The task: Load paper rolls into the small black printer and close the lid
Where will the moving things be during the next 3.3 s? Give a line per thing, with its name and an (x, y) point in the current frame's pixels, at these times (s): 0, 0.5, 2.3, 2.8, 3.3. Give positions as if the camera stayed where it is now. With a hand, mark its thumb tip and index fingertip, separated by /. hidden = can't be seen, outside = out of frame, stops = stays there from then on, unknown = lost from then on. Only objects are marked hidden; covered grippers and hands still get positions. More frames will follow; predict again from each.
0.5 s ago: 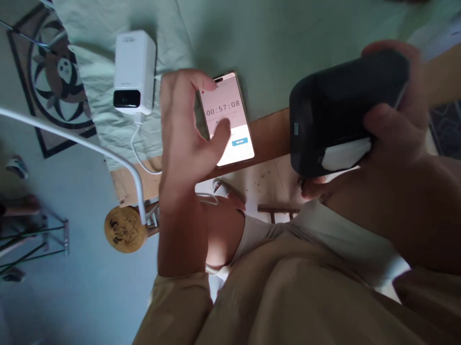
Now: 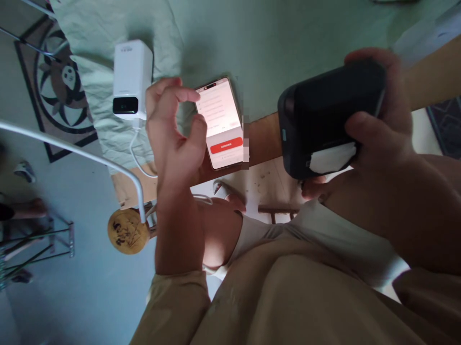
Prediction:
small black printer: (329, 118) (327, 119) (329, 121) (339, 136) (326, 123)
left hand: (198, 125)/(203, 98) (199, 110)/(216, 107) (200, 121)/(236, 125) (289, 120)/(313, 112) (282, 109)/(305, 101)

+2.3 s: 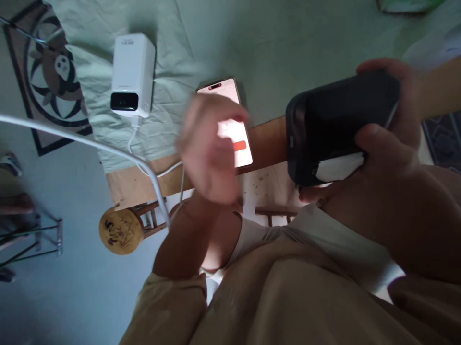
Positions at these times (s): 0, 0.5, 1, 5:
small black printer: (340, 129) (350, 146) (337, 131) (318, 141)
white paper roll with wide core: (436, 44) (436, 44) (436, 44) (362, 105)
left hand: (213, 126)/(246, 130) (299, 126)/(322, 118) (290, 114)/(313, 107) (307, 108)/(315, 116)
right hand: (350, 143)/(357, 70) (386, 157)/(380, 92) (358, 146)/(387, 71) (337, 137)/(364, 52)

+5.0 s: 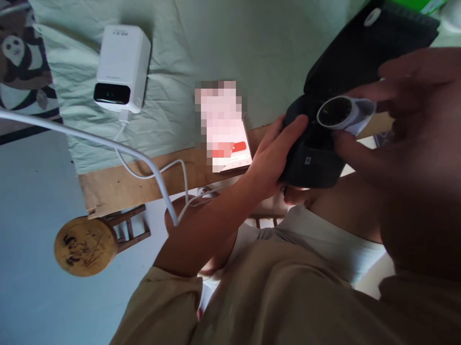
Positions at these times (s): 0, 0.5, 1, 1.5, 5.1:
small black printer: (316, 142) (315, 140) (325, 135) (325, 141) (316, 142)
white paper roll with narrow core: hidden (371, 95) (371, 95) hidden (366, 112)
white paper roll with wide core: (347, 114) (321, 132) hidden hidden hidden
left hand: (307, 113)/(312, 120) (319, 133)/(299, 100) (327, 144)/(296, 96) (327, 136)/(311, 121) (307, 118)/(314, 120)
right hand: (331, 139)/(355, 70) (323, 163)/(325, 153) (428, 89)/(413, 45) (326, 148)/(336, 98) (341, 140)/(385, 64)

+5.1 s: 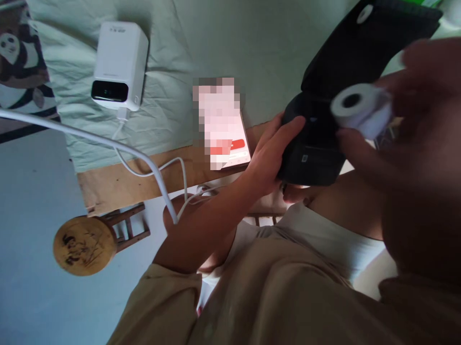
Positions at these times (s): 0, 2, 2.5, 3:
small black printer: (313, 139) (313, 142) (316, 139) (325, 136)
white paper roll with narrow core: (362, 108) hidden (322, 133) (327, 145)
left hand: (304, 115)/(311, 117) (322, 129)/(310, 100) (327, 132)/(306, 103) (318, 152)/(301, 101)

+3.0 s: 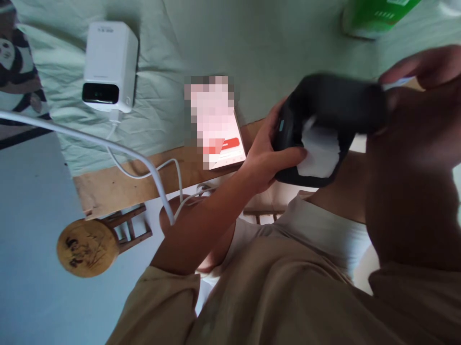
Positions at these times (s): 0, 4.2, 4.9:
small black printer: (318, 132) (309, 138) (311, 134)
white paper roll with wide core: (398, 83) hidden (317, 135)
left hand: (311, 149)/(294, 98) (307, 127)/(305, 112) (312, 145)/(295, 103)

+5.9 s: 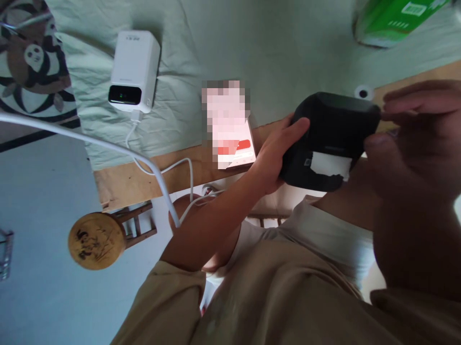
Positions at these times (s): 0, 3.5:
small black printer: (329, 141) (319, 137)
left hand: (307, 121)/(317, 121) (297, 115)/(308, 120)

